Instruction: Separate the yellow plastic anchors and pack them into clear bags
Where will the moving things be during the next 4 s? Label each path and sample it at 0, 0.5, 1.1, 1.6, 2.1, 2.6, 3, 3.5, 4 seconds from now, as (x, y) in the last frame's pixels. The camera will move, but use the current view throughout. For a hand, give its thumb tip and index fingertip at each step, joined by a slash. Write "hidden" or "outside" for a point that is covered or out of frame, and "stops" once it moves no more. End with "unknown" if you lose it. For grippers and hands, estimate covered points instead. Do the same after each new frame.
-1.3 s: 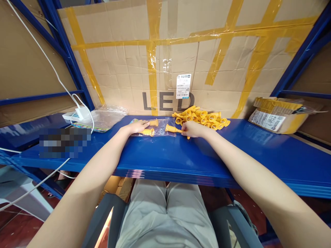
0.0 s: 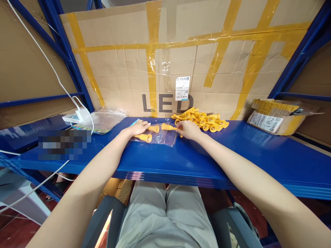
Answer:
yellow plastic anchor: (171, 128) (168, 128) (168, 127) (168, 127) (165, 127) (165, 126) (163, 126) (160, 125) hidden
left hand: (151, 124)/(150, 127) (150, 121)/(148, 125) (151, 124)/(148, 125) (151, 124)/(149, 128) (152, 122)/(148, 121) (151, 119)/(148, 117) (153, 120)/(150, 118) (154, 121)/(150, 117) (157, 122)/(154, 118)
right hand: (177, 129)/(177, 129) (175, 130)/(174, 130) (174, 128)/(173, 128) (175, 129)/(173, 129) (171, 130)/(170, 128) (171, 131)/(174, 127) (169, 130)/(174, 125) (168, 131)/(168, 127) (167, 141)/(161, 138)

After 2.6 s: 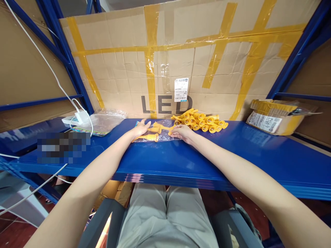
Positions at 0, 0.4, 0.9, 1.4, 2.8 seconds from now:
left hand: (151, 121)/(147, 118) (153, 121)/(150, 119) (153, 123)/(149, 119) (156, 123)/(154, 119) (159, 127)/(158, 132)
right hand: (170, 132)/(173, 128) (169, 131)/(173, 126) (168, 133)/(167, 129) (167, 142)/(160, 139) (166, 142)/(160, 142)

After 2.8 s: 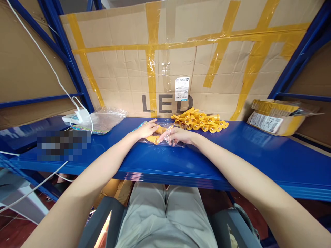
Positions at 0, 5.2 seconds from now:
clear plastic zip bag: (157, 135) (152, 129)
left hand: (159, 126)/(158, 131) (149, 123)/(148, 123)
right hand: (166, 141)/(160, 141) (175, 122)/(171, 110)

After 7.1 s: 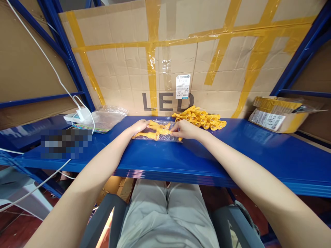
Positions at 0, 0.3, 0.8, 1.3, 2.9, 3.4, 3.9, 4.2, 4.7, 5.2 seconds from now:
yellow plastic anchor: hidden hidden hidden hidden (224, 123) (232, 113) (232, 108) (230, 100) (185, 116) (178, 131)
left hand: (150, 122)/(150, 125) (153, 120)/(152, 124) (159, 125)/(152, 119) (154, 118)/(149, 118) (144, 121)/(144, 118) stops
right hand: (171, 135)/(172, 136) (173, 132)/(172, 133) (174, 132)/(175, 134) (170, 131)/(170, 131) (219, 123)/(223, 122) (225, 115)/(230, 111) (227, 110)/(228, 104) (226, 102)/(232, 91) (181, 120)/(179, 112) (179, 132)/(174, 128)

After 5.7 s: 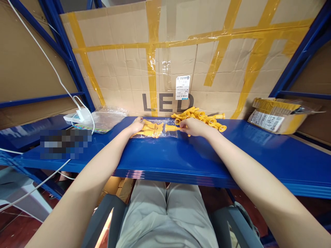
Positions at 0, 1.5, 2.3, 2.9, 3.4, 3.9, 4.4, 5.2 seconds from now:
clear plastic zip bag: (154, 129) (156, 131) (156, 132) (155, 132) (153, 130) (152, 131) (157, 133) (160, 138)
yellow plastic anchor: (175, 129) (164, 129) hidden hidden hidden hidden hidden hidden
left hand: (145, 122)/(144, 119) (155, 118)/(155, 121) (155, 119)/(155, 121) (153, 116)/(153, 120) (151, 123)/(151, 118) unknown
right hand: (182, 130)/(182, 132) (172, 132)/(170, 132) (171, 129)/(173, 128) (170, 130)/(173, 127) (169, 127)/(170, 128) (173, 128)/(174, 131) (175, 126)/(179, 131) (177, 126)/(176, 124)

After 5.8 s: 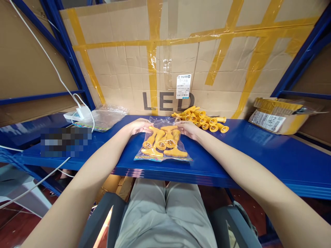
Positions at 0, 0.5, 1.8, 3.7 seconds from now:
left hand: (155, 124)/(152, 124) (151, 127)/(152, 124) (152, 120)/(156, 123) (149, 118)/(150, 116)
right hand: (174, 124)/(176, 124) (178, 127)/(177, 125) (171, 128)/(170, 130) unknown

